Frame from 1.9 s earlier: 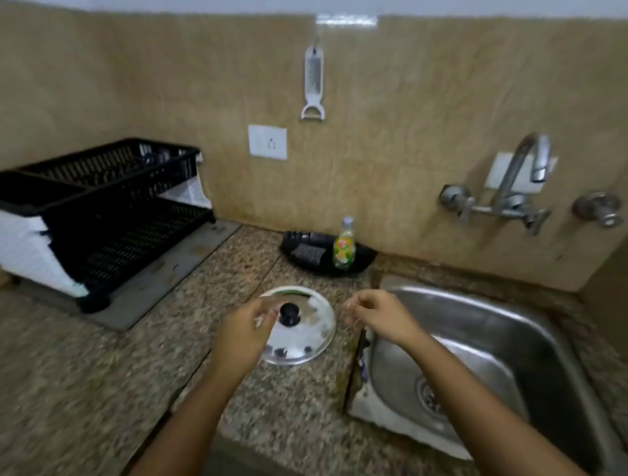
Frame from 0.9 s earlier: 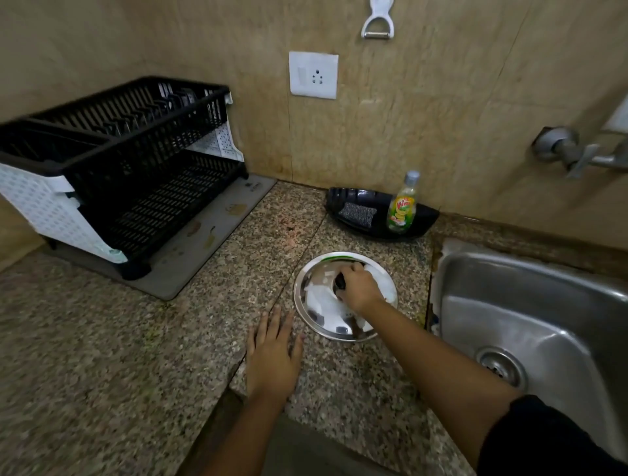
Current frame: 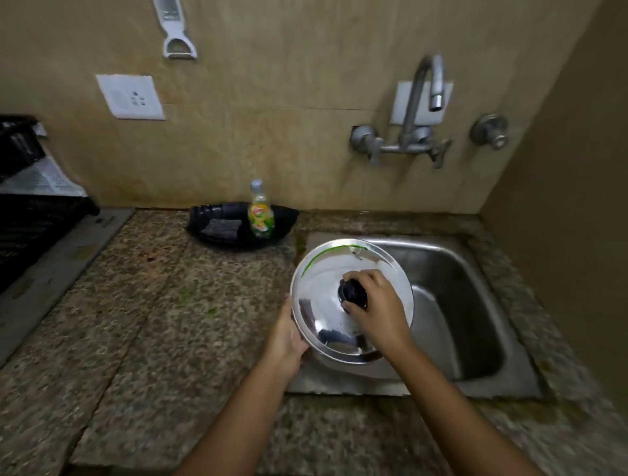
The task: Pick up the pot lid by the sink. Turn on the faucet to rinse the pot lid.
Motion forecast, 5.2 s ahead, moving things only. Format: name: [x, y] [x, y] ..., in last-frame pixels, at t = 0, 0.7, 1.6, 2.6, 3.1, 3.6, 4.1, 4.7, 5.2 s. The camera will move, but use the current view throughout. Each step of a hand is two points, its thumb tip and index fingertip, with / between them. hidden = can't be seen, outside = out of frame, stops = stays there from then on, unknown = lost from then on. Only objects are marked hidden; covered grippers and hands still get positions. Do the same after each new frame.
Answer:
steel pot lid with black knob: [351, 300] [427, 266] [405, 232] [393, 225] [408, 221] [417, 230] [418, 232] [417, 225] [413, 225]
left hand: [291, 292]/[310, 294] [377, 249]/[386, 255] [352, 216]/[369, 227] [346, 218]/[356, 227] [358, 208]/[371, 217] [366, 209]/[382, 217] [373, 201]/[392, 209] [367, 195]/[384, 204] [363, 198]/[379, 208]
right hand: [345, 304]/[343, 279] [481, 219]/[471, 217] [442, 139]/[434, 160] [406, 243]/[399, 222] [423, 245]/[408, 221] [383, 206]/[388, 186] [404, 197]/[417, 184] [446, 138]/[450, 172] [449, 135]/[438, 168]

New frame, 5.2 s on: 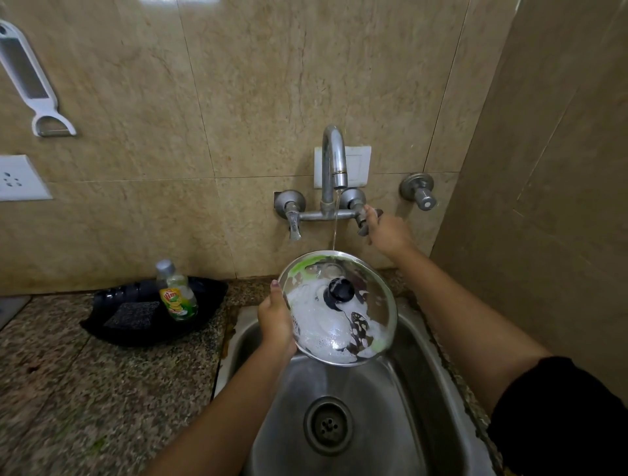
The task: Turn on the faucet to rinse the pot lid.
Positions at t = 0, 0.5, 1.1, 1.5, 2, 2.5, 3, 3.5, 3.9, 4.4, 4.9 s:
steel pot lid with black knob: [338, 307] [346, 310] [356, 316] [336, 299] [331, 305] [337, 316] [342, 324] [343, 325] [313, 310] [314, 310] [340, 328]
left hand: [276, 280]/[297, 290] [288, 281]/[309, 287] [298, 279]/[320, 292] [276, 278]/[294, 287] [276, 292]/[298, 305] [283, 286]/[299, 297] [284, 289]/[303, 304] [282, 281]/[297, 299] [259, 291]/[274, 305] [255, 298]/[275, 306] [283, 294]/[303, 315]
right hand: [366, 202]/[361, 235] [303, 300]/[303, 270] [311, 286]/[321, 263] [336, 342]/[314, 319] [302, 339]/[288, 316] [354, 297]/[339, 272] [343, 276]/[341, 265] [337, 262]/[342, 279] [327, 327]/[330, 293] [329, 356]/[312, 328] [307, 299]/[309, 272]

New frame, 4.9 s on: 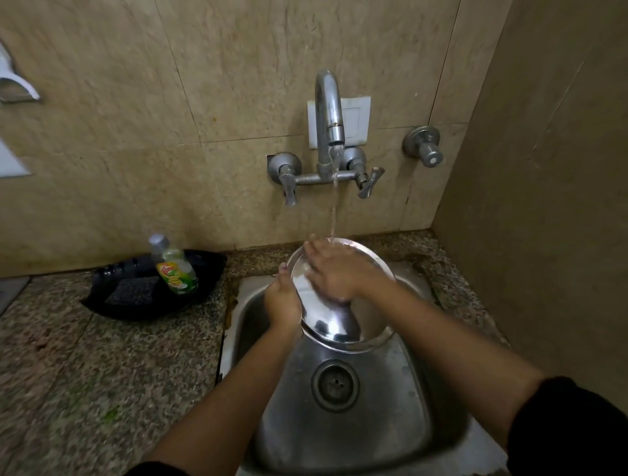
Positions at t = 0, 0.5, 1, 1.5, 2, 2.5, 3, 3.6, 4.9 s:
steel pot lid with black knob: [342, 294] [323, 292] [330, 333] [339, 321] [346, 305] [344, 296] [340, 295] [331, 307] [335, 300]
left hand: [282, 264]/[304, 284] [262, 273]/[279, 285] [266, 323]/[298, 330] [285, 303]/[302, 310] [293, 283]/[312, 292] [288, 275]/[307, 286] [283, 277]/[302, 286] [279, 284]/[296, 295] [303, 279]/[304, 278]
right hand: [307, 267]/[308, 240] [361, 325]/[346, 292] [358, 291]/[354, 292] [315, 312]/[321, 284] [307, 301]/[307, 270] [305, 307]/[299, 273] [310, 324]/[300, 291] [353, 308]/[351, 276] [319, 233]/[334, 251]

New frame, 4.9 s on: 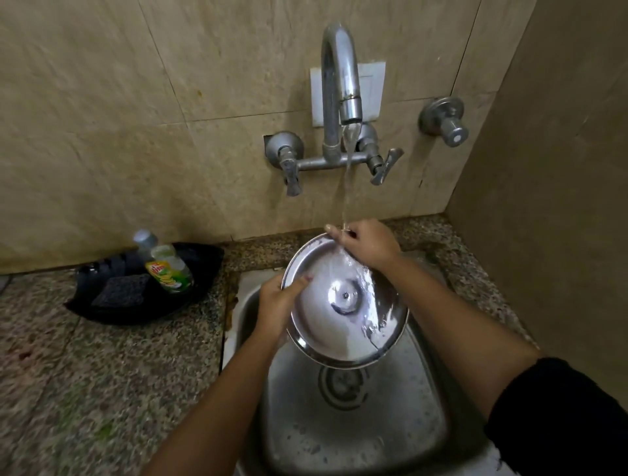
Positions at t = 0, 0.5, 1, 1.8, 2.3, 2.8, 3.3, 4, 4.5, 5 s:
steel pot lid with black knob: [345, 299] [351, 310] [342, 299] [347, 305] [355, 316] [362, 305] [360, 308] [363, 303] [343, 321] [324, 304]
left hand: [309, 278]/[310, 275] [324, 275]/[323, 266] [310, 270]/[309, 267] [315, 270]/[317, 268] [321, 275]/[327, 276] [296, 267]/[320, 284] [299, 280]/[320, 294] [297, 273]/[319, 284] [285, 287]/[304, 301] [260, 292]/[284, 299]
right hand: [326, 226]/[342, 244] [306, 257]/[307, 255] [325, 238]/[317, 237] [338, 236]/[335, 234] [324, 244]/[322, 246] [334, 254]/[348, 227] [330, 277]/[342, 244] [306, 297]/[301, 262] [403, 340]/[374, 316] [385, 298]/[369, 280]

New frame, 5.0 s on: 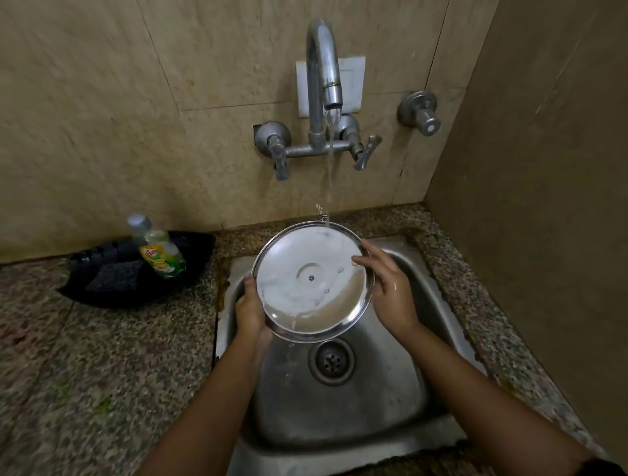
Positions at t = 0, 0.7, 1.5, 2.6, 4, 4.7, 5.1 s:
steel pot lid with black knob: [312, 282] [339, 289] [337, 294] [333, 291] [333, 276] [336, 271] [324, 256]
left hand: [252, 273]/[275, 279] [282, 262]/[301, 277] [308, 255]/[310, 259] [285, 279]/[305, 289] [307, 231]/[308, 242] [298, 227]/[304, 240] [267, 238]/[288, 251]
right hand: [368, 274]/[353, 257] [352, 266]/[359, 242] [299, 229]/[311, 240] [360, 272]/[358, 270] [309, 220]/[325, 227] [325, 202]/[333, 214] [315, 297]/[306, 265]

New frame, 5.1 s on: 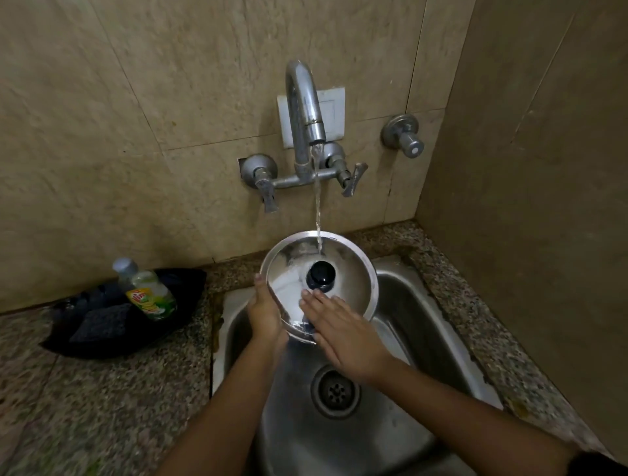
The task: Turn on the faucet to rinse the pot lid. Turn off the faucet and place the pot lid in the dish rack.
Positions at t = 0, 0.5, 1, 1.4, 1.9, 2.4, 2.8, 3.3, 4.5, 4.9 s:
steel pot lid with black knob: [320, 287] [315, 292] [331, 292] [349, 305] [325, 300] [318, 314] [312, 322] [315, 330] [91, 291] outside
chrome faucet lever handle: [354, 180] [354, 180] [354, 180] [354, 180] [354, 180] [354, 180] [357, 179] [365, 189] [365, 189] hidden
left hand: [260, 273]/[283, 283] [256, 267]/[274, 281] [266, 280]/[296, 285] [292, 274]/[311, 282] [267, 274]/[287, 286] [279, 275]/[288, 282] [278, 265]/[291, 290] [268, 278]/[282, 302] outside outside
right hand: [314, 332]/[302, 298] [388, 313]/[362, 284] [354, 267]/[356, 259] [349, 262]/[363, 236] [352, 289]/[356, 254] [358, 297]/[342, 287] [347, 183]/[351, 183] [343, 249]/[338, 245] [166, 257]/[148, 264] outside

